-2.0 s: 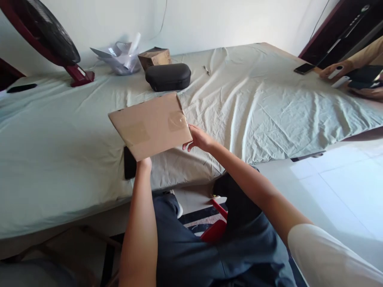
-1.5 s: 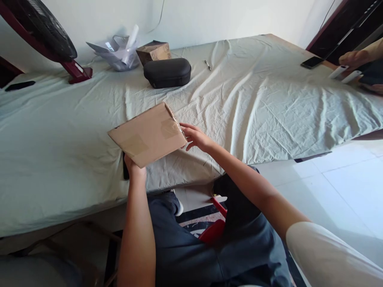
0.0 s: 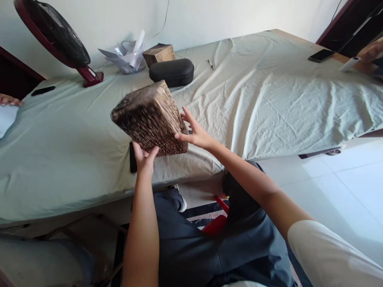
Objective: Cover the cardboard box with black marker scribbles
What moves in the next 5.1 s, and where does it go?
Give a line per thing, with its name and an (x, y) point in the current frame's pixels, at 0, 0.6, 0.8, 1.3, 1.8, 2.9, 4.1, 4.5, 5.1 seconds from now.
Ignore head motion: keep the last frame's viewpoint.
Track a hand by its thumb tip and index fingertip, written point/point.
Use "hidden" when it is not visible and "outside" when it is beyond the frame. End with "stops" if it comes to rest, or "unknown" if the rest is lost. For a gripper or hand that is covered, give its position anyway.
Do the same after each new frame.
scribbled cardboard box: (152, 119) (156, 133) (155, 135) (147, 138) (149, 133) (137, 127) (167, 119) (171, 119) (173, 119)
black marker: (192, 133) (192, 133) (192, 133) (192, 133) (192, 133) (207, 104) (190, 128) (191, 126) (194, 125)
left hand: (159, 146)/(141, 131) (154, 158)/(152, 139) (144, 149)/(147, 141) (126, 156)/(134, 141) (154, 165)/(120, 134) (162, 144)/(121, 135) (191, 142)/(156, 129) (192, 142)/(160, 131) (193, 143)/(161, 131)
right hand: (174, 139)/(180, 106) (180, 149)/(178, 105) (179, 148)/(176, 107) (175, 152)/(174, 107) (176, 139)/(163, 124) (205, 95)/(210, 103) (185, 132)/(180, 126) (183, 134)/(176, 124) (189, 129)/(181, 124)

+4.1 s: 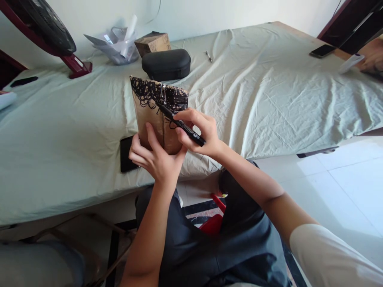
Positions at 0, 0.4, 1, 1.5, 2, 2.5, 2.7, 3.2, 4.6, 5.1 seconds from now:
scribbled cardboard box: (159, 114) (164, 115) (166, 115) (165, 114) (154, 115) (117, 125) (117, 125) (118, 126) (145, 122) (151, 122)
black marker: (182, 125) (184, 123) (188, 120) (188, 124) (205, 99) (190, 119) (188, 129) (186, 130) hidden hidden
left hand: (186, 140)/(147, 126) (188, 140)/(152, 127) (188, 141)/(153, 128) (189, 141)/(153, 128) (184, 141)/(143, 127) (141, 150)/(95, 142) (142, 151)/(97, 142) (144, 150)/(100, 141) (122, 142)/(133, 131) (133, 146)/(133, 136)
right hand: (179, 129)/(172, 123) (176, 131)/(169, 120) (183, 125)/(173, 120) (185, 126)/(175, 123) (194, 114)/(188, 101) (194, 124)/(187, 119) (193, 133)/(186, 130) (190, 132)/(183, 129) (176, 118)/(164, 114) unknown

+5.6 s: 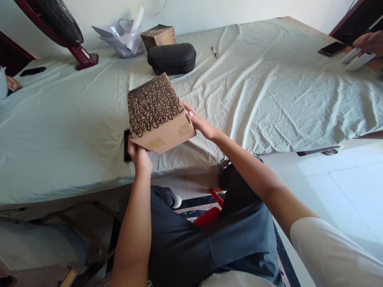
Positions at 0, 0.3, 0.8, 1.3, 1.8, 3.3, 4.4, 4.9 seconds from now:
left hand: (145, 141)/(141, 137) (149, 140)/(144, 135) (148, 142)/(142, 133) (149, 138)/(144, 133) (147, 139)/(143, 132) (136, 135)/(144, 137) (127, 139)/(138, 140) (134, 138)/(142, 135)

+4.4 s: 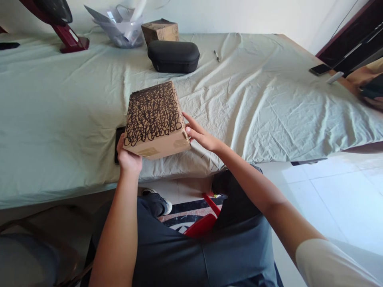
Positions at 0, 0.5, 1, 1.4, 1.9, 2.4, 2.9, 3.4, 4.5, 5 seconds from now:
left hand: (120, 138)/(132, 139) (129, 138)/(137, 134) (127, 138)/(136, 134) (129, 139)/(136, 134) (128, 140)/(135, 135) (130, 139)/(136, 134) (130, 139)/(136, 134) (130, 139)/(136, 133) (131, 139)/(137, 134) (130, 137)/(139, 134)

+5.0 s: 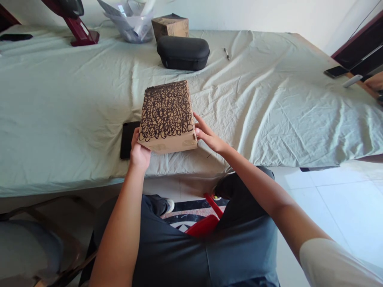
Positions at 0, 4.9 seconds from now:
scribbled cardboard box: (168, 116) (185, 104)
right hand: (193, 128)/(189, 111) (211, 133)/(190, 103)

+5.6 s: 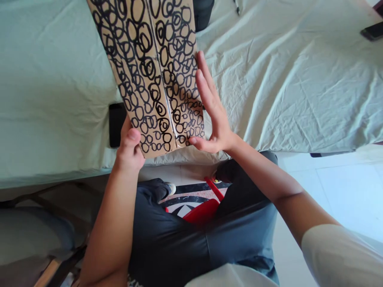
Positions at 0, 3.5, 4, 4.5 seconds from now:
scribbled cardboard box: (156, 73) (151, 88) (156, 72) (140, 96)
left hand: (134, 128)/(144, 97) (145, 140)/(134, 108) unknown
right hand: (184, 146)/(176, 84) (184, 129)/(184, 70) (190, 104)/(180, 85) (183, 102)/(173, 96)

